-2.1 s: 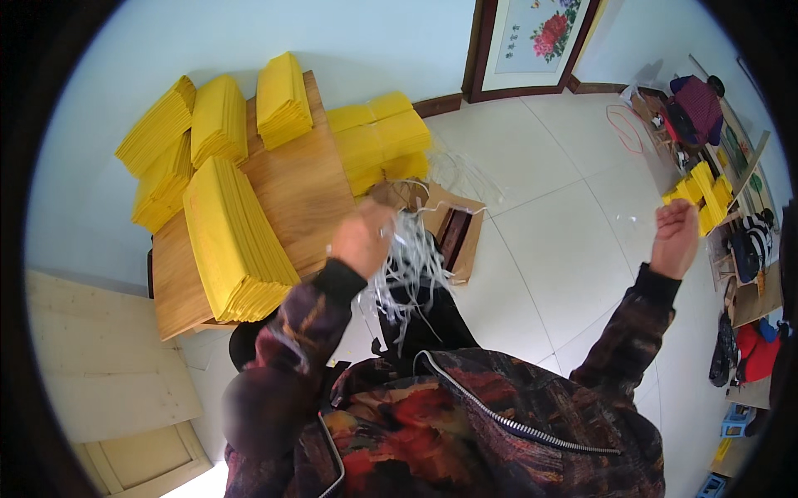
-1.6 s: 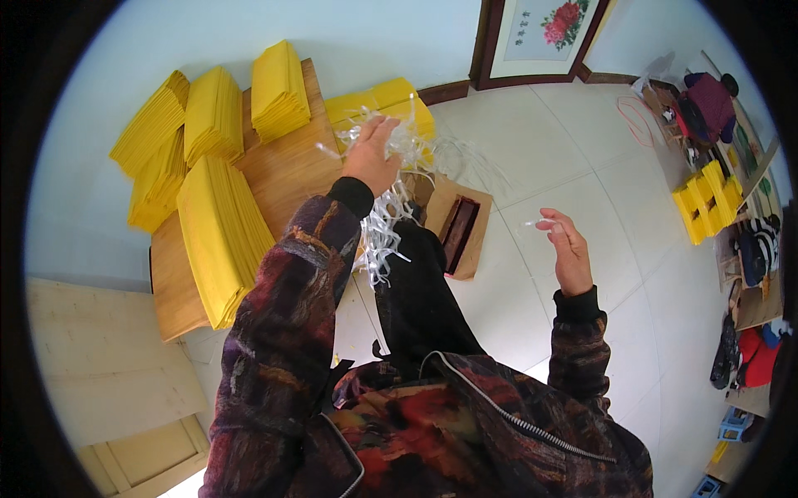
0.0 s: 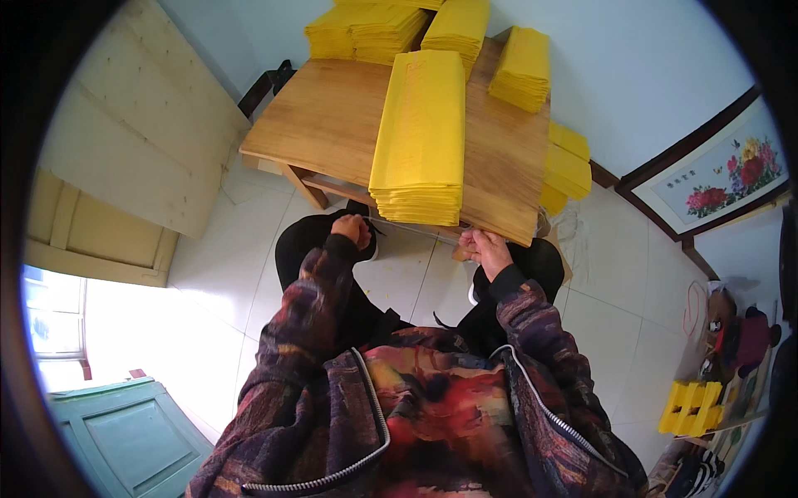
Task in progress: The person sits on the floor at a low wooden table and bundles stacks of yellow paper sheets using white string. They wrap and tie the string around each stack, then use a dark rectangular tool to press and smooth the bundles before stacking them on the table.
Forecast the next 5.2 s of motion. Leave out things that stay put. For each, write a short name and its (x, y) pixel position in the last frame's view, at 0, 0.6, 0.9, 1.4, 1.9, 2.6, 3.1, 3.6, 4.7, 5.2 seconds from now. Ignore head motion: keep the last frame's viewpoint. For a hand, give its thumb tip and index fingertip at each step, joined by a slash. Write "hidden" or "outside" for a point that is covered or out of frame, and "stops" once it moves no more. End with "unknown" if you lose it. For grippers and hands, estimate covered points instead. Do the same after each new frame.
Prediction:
single white string: (418, 233) (460, 228) (462, 229) (446, 234) (429, 239) (436, 223) (456, 220) (461, 187) (485, 167) (449, 136)
left hand: (358, 215)/(362, 222) (354, 180)/(356, 191) (350, 195)/(349, 203) (374, 192)/(385, 189) (356, 194)/(365, 192) (323, 176)/(328, 178) (337, 140)/(339, 145) (329, 128)/(332, 131) (409, 142)/(416, 141) (404, 127)/(406, 125)
right hand: (477, 232)/(465, 237) (474, 210)/(466, 222) (480, 203)/(476, 217) (455, 209)/(457, 205) (437, 230)/(432, 231) (468, 195)/(454, 202) (461, 184)/(455, 196) (466, 153)/(469, 161) (491, 133)/(484, 142) (453, 131)/(450, 141)

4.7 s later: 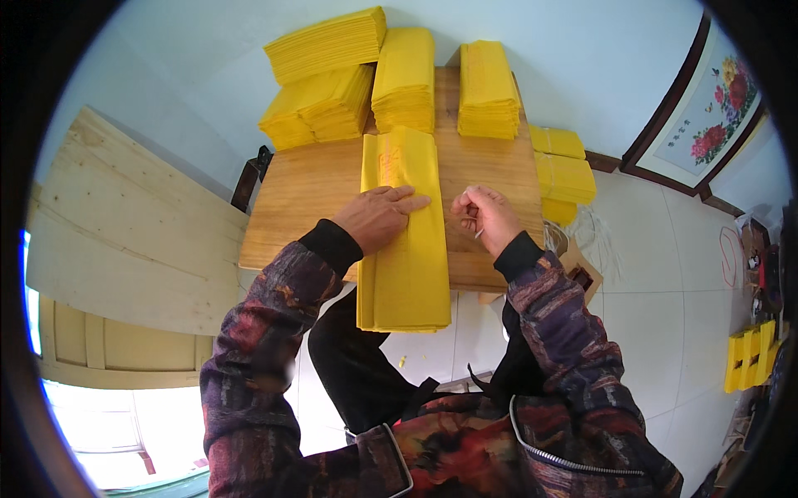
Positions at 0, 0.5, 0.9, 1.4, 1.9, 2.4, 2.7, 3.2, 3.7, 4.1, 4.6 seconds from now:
single white string: (475, 229) (427, 210) (433, 205) (393, 194) (374, 200) (349, 218) (370, 211) (395, 211) (390, 205) (398, 199) (410, 197)
left hand: (391, 226)/(398, 222) (380, 215)/(381, 211) (352, 195)/(348, 201) (380, 201)/(375, 200) (358, 190)/(361, 191) (336, 190)/(336, 195) (360, 201)/(359, 206) (395, 201)/(388, 203) (389, 196)/(385, 202) (396, 191)/(392, 198) (407, 198)/(402, 200)
right hand: (470, 189)/(465, 202) (429, 205)/(430, 214) (438, 191)/(437, 205) (423, 213)/(431, 214) (415, 231)/(417, 228) (416, 233)/(416, 227) (416, 234)/(419, 229) (417, 233)/(412, 226) (414, 237)/(417, 230) (416, 236)/(416, 230) (420, 234)/(428, 230)

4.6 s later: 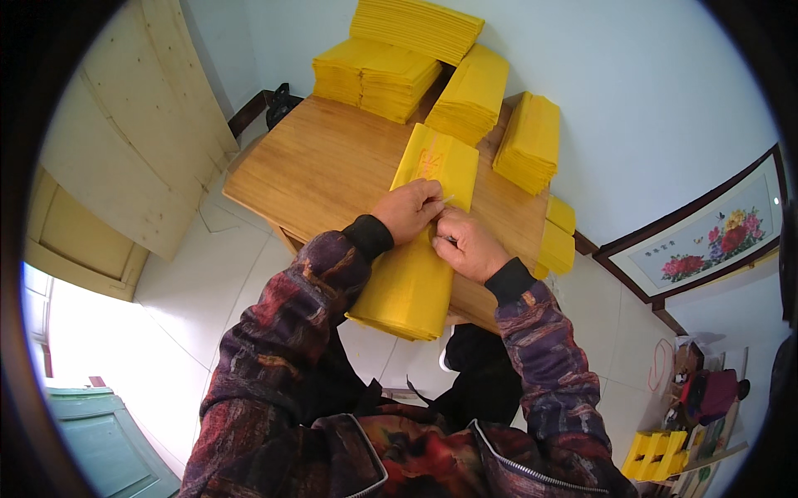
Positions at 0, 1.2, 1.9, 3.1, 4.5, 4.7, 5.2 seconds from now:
single white string: (443, 205) (439, 200) (433, 206) (432, 204) (431, 208) (429, 209) (428, 214)
left hand: (438, 205)/(432, 204) (439, 197)/(435, 200) (435, 194)/(438, 194) (429, 197)/(431, 197) (428, 198)/(429, 198) (421, 195)/(424, 194) (406, 195)/(409, 191)
right hand: (438, 243)/(445, 243) (442, 194)/(439, 200) (440, 201)/(439, 205) (436, 205)/(444, 205) (439, 215)/(446, 217) (442, 218)/(445, 218) (441, 225)/(448, 226)

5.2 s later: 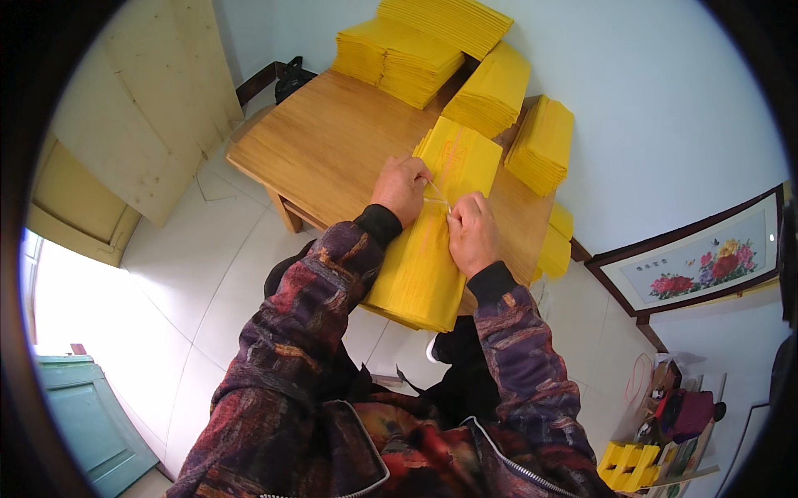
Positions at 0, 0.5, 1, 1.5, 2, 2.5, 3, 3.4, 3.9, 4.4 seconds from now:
left hand: (420, 180)/(423, 176) (423, 178)/(425, 177) (419, 179)/(418, 179) (414, 175)/(418, 173) (435, 174)/(427, 179) (449, 190)/(444, 189) (449, 194)/(443, 192) (441, 180)/(436, 183) (441, 179)/(437, 184) (430, 173)/(427, 174)
right hand: (453, 214)/(460, 215) (456, 218)/(459, 211) (458, 228)/(458, 218) (459, 229)/(456, 220) (459, 231)/(455, 221) (459, 232)/(457, 224) (457, 218)/(463, 220) (450, 203)/(459, 204) (447, 198)/(455, 199) (447, 197)/(450, 199)

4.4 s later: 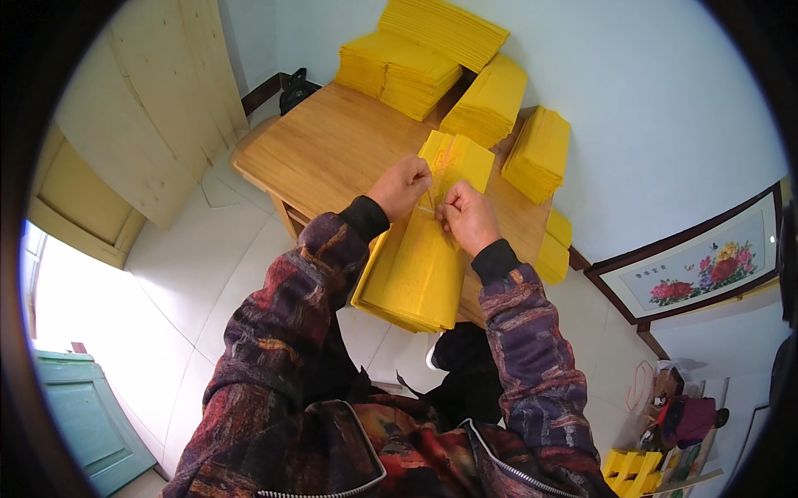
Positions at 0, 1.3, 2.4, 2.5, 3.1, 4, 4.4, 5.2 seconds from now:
left hand: (428, 181)/(425, 183) (424, 202)/(435, 195) (434, 211)/(442, 201) (434, 211)/(442, 201) (437, 209)/(443, 198) (439, 202)/(443, 192) (439, 202)/(443, 197) (440, 209)/(438, 204)

